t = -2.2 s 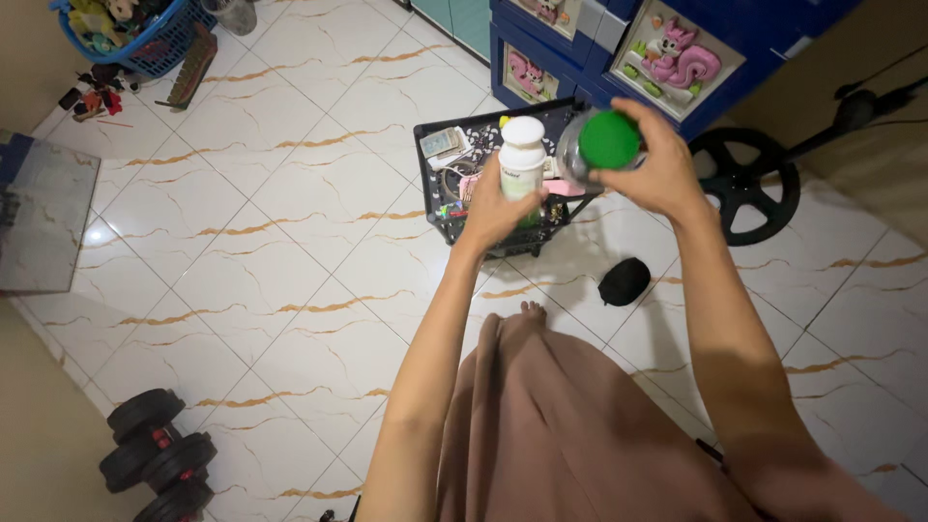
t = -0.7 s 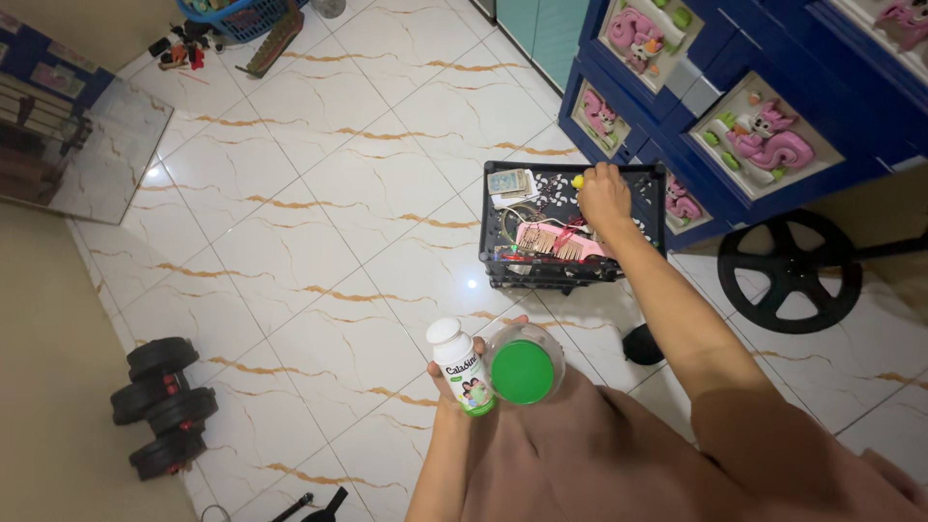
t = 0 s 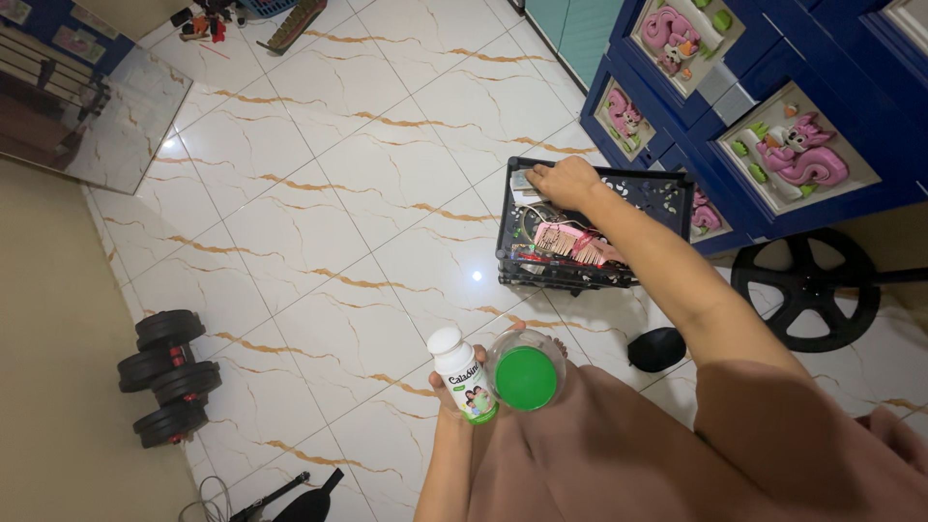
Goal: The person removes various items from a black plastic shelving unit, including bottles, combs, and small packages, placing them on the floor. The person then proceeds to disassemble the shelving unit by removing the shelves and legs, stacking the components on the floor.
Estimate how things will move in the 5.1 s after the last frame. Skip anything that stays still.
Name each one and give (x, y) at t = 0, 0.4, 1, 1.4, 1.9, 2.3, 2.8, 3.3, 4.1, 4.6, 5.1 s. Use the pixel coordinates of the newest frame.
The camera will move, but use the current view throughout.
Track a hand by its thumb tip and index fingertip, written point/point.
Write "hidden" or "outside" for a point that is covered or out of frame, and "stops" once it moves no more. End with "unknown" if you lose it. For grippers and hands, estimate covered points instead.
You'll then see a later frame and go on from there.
white Caladine powder bottle: (463, 376) (460, 377) (466, 371) (459, 377) (466, 370) (467, 370) (471, 365) (457, 346) (600, 387) (658, 372) (625, 327)
clear jar with green lid: (526, 373) (524, 372) (531, 366) (522, 368) (530, 362) (532, 360) (533, 356) (516, 332) (641, 413) (681, 404) (646, 342)
small yellow bottle: hidden hidden (551, 177) hidden hidden hidden hidden (613, 236) (768, 408) (744, 377) (673, 326)
small white packets: (525, 184) (523, 183) (527, 187) (524, 190) (524, 195) (526, 198) (528, 195) (586, 249) (769, 401) (751, 363) (672, 321)
left hand: (432, 383)/(479, 366) (428, 384)/(475, 366) (432, 372)/(483, 355) (426, 381)/(477, 360) (434, 376)/(481, 357) (435, 375)/(482, 355) (437, 365)/(486, 346) (425, 353)/(472, 331) (582, 371)/(613, 360) (649, 353)/(671, 364) (618, 311)/(635, 315)
right hand: (551, 190)/(531, 174) (546, 191)/(543, 180) (552, 188)/(543, 173) (550, 200)/(551, 180) (546, 209)/(540, 183) (549, 200)/(543, 188) (551, 190)/(545, 185) (600, 260)/(603, 239) (737, 410)/(729, 405) (725, 366)/(735, 360) (666, 328)/(675, 323)

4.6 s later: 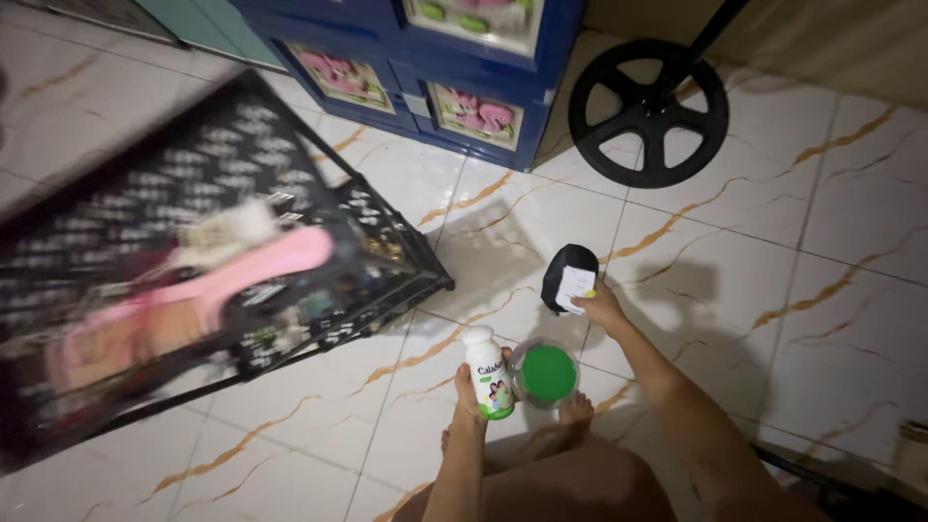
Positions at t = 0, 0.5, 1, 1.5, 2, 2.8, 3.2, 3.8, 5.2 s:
white Caladine powder bottle: (489, 374) (478, 299) (478, 283) (489, 264) (504, 269) (488, 260) stops
clear jar with green lid: (547, 374) (514, 289) (510, 272) (529, 222) (529, 223) (479, 258) stops
small yellow bottle: (589, 294) (529, 251) (530, 249) stops
small white packets: (576, 287) (521, 253) (497, 249) stops
white charger with cable: (232, 232) (232, 232) (232, 232) (232, 232) (232, 232) (232, 232) (232, 232) (270, 287) (164, 444)
left hand: (460, 366)/(500, 349) (459, 287)/(481, 275) (463, 273)/(486, 264) (498, 266)/(489, 259) (516, 277)/(499, 258) (424, 324)/(416, 312) (105, 472)/(75, 470) (95, 447)/(61, 424) (41, 477)/(67, 422)
right hand: (566, 295)/(573, 277) (526, 258)/(532, 246) (526, 257)/(518, 234) (523, 239)/(530, 209) (523, 237)/(533, 210) (481, 208)/(467, 193) (267, 294)/(249, 265) (256, 337)/(221, 303) (193, 300)/(187, 279)

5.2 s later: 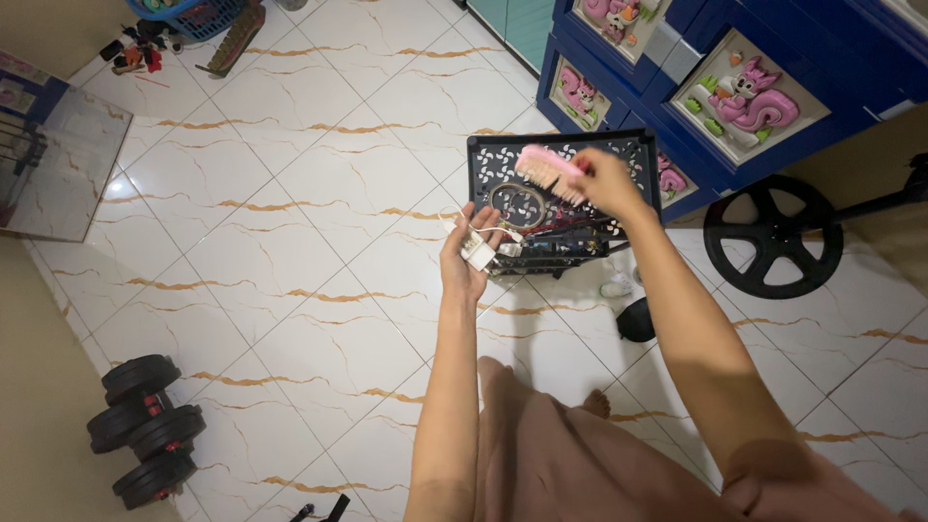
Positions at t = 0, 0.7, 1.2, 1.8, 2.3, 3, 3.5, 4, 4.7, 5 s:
pink comb: (555, 173) (518, 215) (506, 257) (491, 262) (487, 271) (538, 264) (547, 275) (528, 275) (489, 265) (477, 268)
white charger with cable: (478, 252) (521, 262) (495, 275) (480, 276) (477, 286) (530, 280) (535, 288) (519, 290) (481, 280) (471, 284)
beige ring band: (516, 206) (516, 206) (516, 206) (516, 206) (547, 177) (570, 238) (558, 251) (547, 250) (501, 238) (488, 241)
left hand: (461, 223)/(472, 204) (544, 239)/(541, 225) (500, 239)/(501, 220) (482, 245)/(482, 227) (478, 254)/(478, 235) (539, 237)/(540, 227) (531, 244)/(542, 233) (525, 258)/(524, 236) (480, 246)/(482, 234) (466, 250)/(468, 241)
right hand: (569, 181)/(572, 168) (547, 236)/(534, 210) (575, 170)/(565, 150) (569, 180)/(575, 182) (564, 189)/(568, 193) (594, 229)/(594, 216) (577, 213)/(573, 222) (606, 199)/(592, 193) (598, 227)/(595, 215) (591, 216)/(592, 205)

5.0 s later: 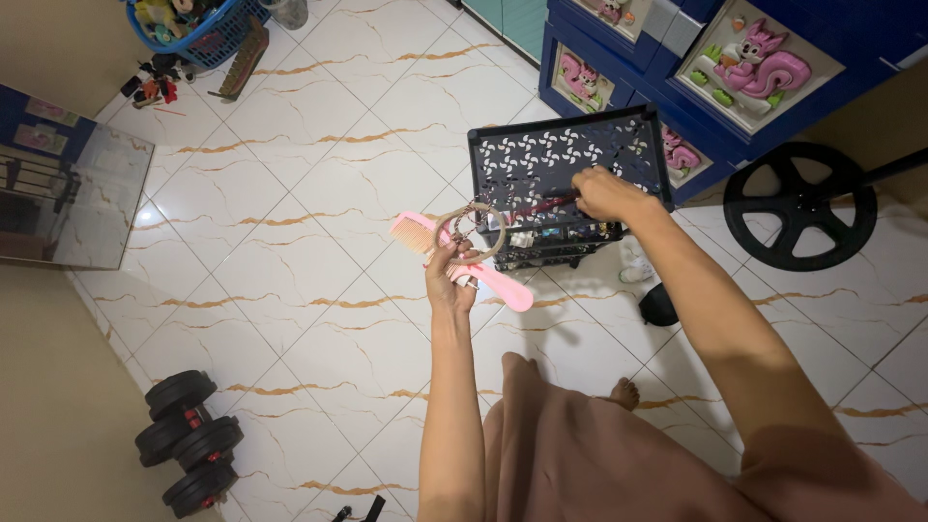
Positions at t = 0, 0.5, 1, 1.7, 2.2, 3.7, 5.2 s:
pink comb: (463, 261) (468, 265) (708, 311) (642, 322) (626, 325) (635, 303) (635, 303)
white charger with cable: (464, 278) (469, 283) (682, 330) (626, 334) (611, 337) hidden (617, 308)
beige ring band: (471, 233) (473, 238) (729, 313) (643, 323) (627, 326) (639, 305) (639, 305)
red pencil and black pen: (554, 203) (598, 132) (803, 221) (685, 313) (640, 300) (641, 277) (641, 277)
black rectangular case: hidden hidden hidden (578, 232) (578, 232) (578, 232) (569, 208)
green handled magnifying glass: hidden hidden hidden hidden (562, 227) (562, 227) (560, 205)
left hand: (452, 244)/(454, 235) (455, 249)/(453, 231) (684, 311)/(691, 281) (627, 324)/(627, 315) (617, 326)/(616, 319) (616, 306)/(594, 298) (564, 218)/(552, 213)
right hand: (579, 202)/(579, 191) (576, 155)/(570, 176) (776, 236)/(762, 225) (683, 316)/(685, 319) (643, 312)/(647, 307) (696, 287)/(682, 277) (639, 215)/(630, 207)

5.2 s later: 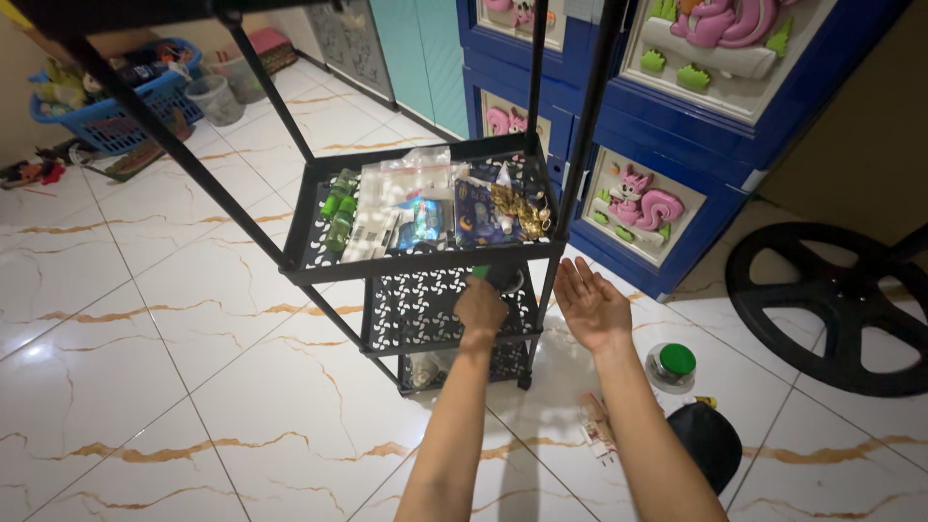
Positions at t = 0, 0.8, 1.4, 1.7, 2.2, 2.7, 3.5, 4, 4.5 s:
black rectangular case: (500, 278) (470, 314) (674, 443) (679, 450) (655, 444) (643, 430) stops
green handled magnifying glass: (486, 274) (473, 320) (683, 453) (706, 469) (682, 465) (672, 449) stops
bundle of plastic packets: (420, 207) (420, 207) (420, 207) (420, 207) (420, 207) (420, 207) (420, 207) (393, 319) hidden
left hand: (493, 294)/(476, 287) (465, 347)/(440, 333) (646, 473)/(633, 424) (678, 485)/(657, 450) (662, 466)/(639, 445) (652, 377)/(656, 378) (280, 361)/(302, 323) (370, 295)/(355, 282) (383, 313)/(367, 279)
right hand: (596, 275)/(579, 263) (611, 300)/(593, 290) (736, 425)/(686, 414) (724, 454)/(718, 442) (708, 451)/(709, 444) (756, 365)/(721, 346) (517, 303)/(488, 283) (470, 264)/(465, 260) (443, 267)/(441, 266)

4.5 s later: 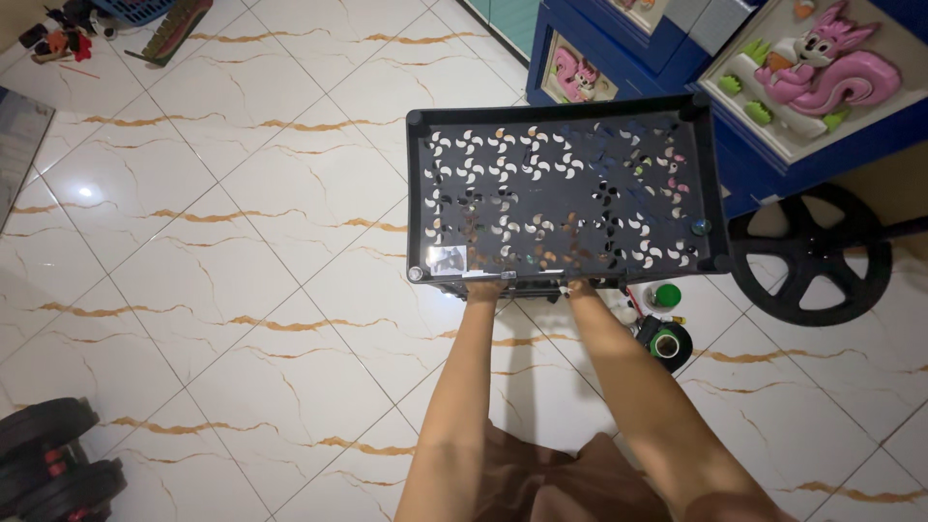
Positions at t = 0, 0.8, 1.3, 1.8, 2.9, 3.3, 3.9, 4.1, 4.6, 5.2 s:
bundle of plastic packets: hidden hidden (574, 271) (635, 347) (670, 356) (667, 355) (653, 348) stops
small silver metal clip: hidden hidden hidden hidden hidden hidden (574, 217) (574, 217) (541, 262) (527, 345)
left hand: (510, 252)/(502, 225) (467, 245)/(483, 223) (505, 254)/(502, 245) (585, 355)/(583, 344) (641, 362)/(638, 352) (634, 357)/(632, 342) (629, 323)/(633, 313) (582, 307)/(588, 296) (478, 322)/(486, 310) (508, 326)/(515, 320)
right hand: (557, 218)/(552, 214) (554, 221)/(551, 217) (588, 220)/(583, 219) (643, 351)/(636, 344) (675, 360)/(678, 356) (695, 354)/(696, 350) (762, 334)/(745, 317) (744, 314)/(726, 302) (545, 276)/(544, 258) (545, 359)/(542, 343)

